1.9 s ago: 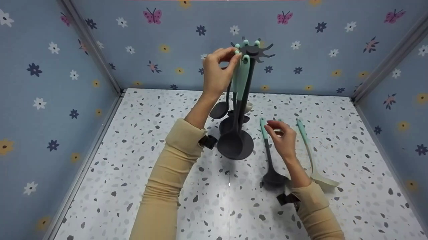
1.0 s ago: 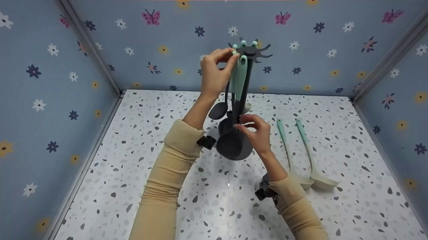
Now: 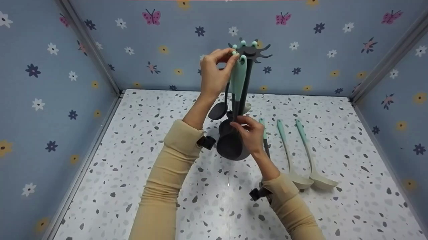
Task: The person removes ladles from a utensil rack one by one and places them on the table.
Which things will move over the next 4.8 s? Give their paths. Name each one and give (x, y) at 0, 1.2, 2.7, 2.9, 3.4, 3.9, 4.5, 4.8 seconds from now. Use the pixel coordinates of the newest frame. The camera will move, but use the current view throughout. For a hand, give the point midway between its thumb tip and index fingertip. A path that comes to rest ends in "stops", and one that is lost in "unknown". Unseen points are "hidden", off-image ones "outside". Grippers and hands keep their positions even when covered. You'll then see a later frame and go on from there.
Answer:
large black ladle with mint handle: (236, 108) (243, 113) (305, 109) (313, 111) (329, 117) (333, 129) (335, 142) (334, 142)
right hand: (229, 118) (235, 123) (296, 118) (305, 118) (323, 123) (330, 133) (331, 146) (331, 147)

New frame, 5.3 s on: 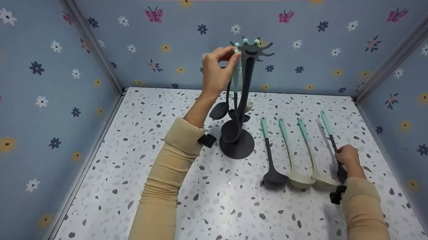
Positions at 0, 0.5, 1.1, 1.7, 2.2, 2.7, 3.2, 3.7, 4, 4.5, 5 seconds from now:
large black ladle with mint handle: (334, 145) (332, 148) (331, 151) (331, 152) (330, 152) (332, 156) stops
right hand: (331, 152) (330, 157) (330, 158) (330, 159) (328, 147) (322, 128) (309, 111) (296, 91) (291, 72) (271, 54) (257, 52)

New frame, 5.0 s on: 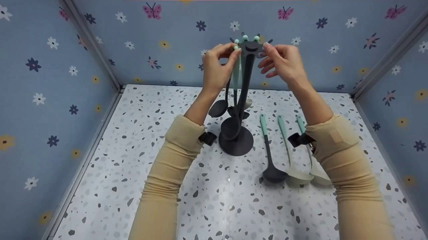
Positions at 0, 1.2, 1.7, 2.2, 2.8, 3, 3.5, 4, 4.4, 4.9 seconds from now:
left hand: (236, 46) (235, 46) (236, 46) (234, 45) (227, 64) (226, 76) (229, 95) (231, 104) (230, 106) (228, 107)

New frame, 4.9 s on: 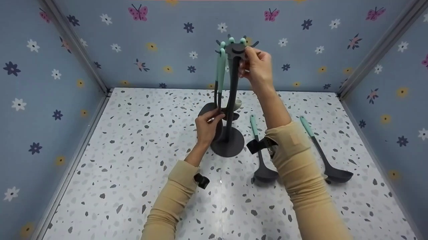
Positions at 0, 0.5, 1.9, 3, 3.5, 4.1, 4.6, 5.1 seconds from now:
black ladle with mint handle: (219, 96) (218, 96) (197, 98) (194, 133) (195, 141) stops
left hand: (217, 109) (216, 109) (196, 112) (190, 141) (188, 147) (189, 145) (190, 146) (192, 147)

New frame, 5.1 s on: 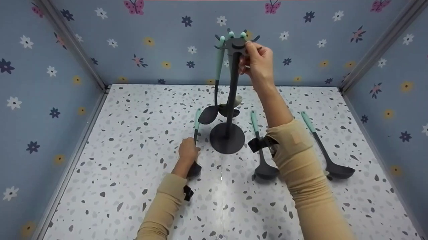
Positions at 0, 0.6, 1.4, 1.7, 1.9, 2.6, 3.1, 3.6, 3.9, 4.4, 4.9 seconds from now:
black spoon ladle with mint handle: (217, 82) (217, 82) (217, 82) (217, 82) (217, 82) (216, 82) (210, 78) (191, 86) (181, 95) (175, 114) (173, 130)
left hand: (192, 144) (199, 125) (209, 96) (212, 92) (213, 92) (212, 94) (207, 91) (189, 97) (178, 104) (171, 119) (168, 132)

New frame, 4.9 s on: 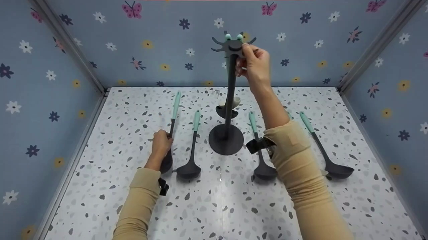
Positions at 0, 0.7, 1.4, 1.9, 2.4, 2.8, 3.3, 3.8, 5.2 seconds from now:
black spoon ladle with mint handle: (171, 131) (173, 142) (174, 143) (174, 143) (172, 149) stops
left hand: (167, 134) (166, 143) (166, 143) (169, 144) (179, 126) (189, 101) (202, 64) (212, 47) (228, 59)
right hand: (237, 49) (238, 49) (238, 48) (238, 49) (238, 48) (245, 45) (249, 46) (247, 48) (248, 38)

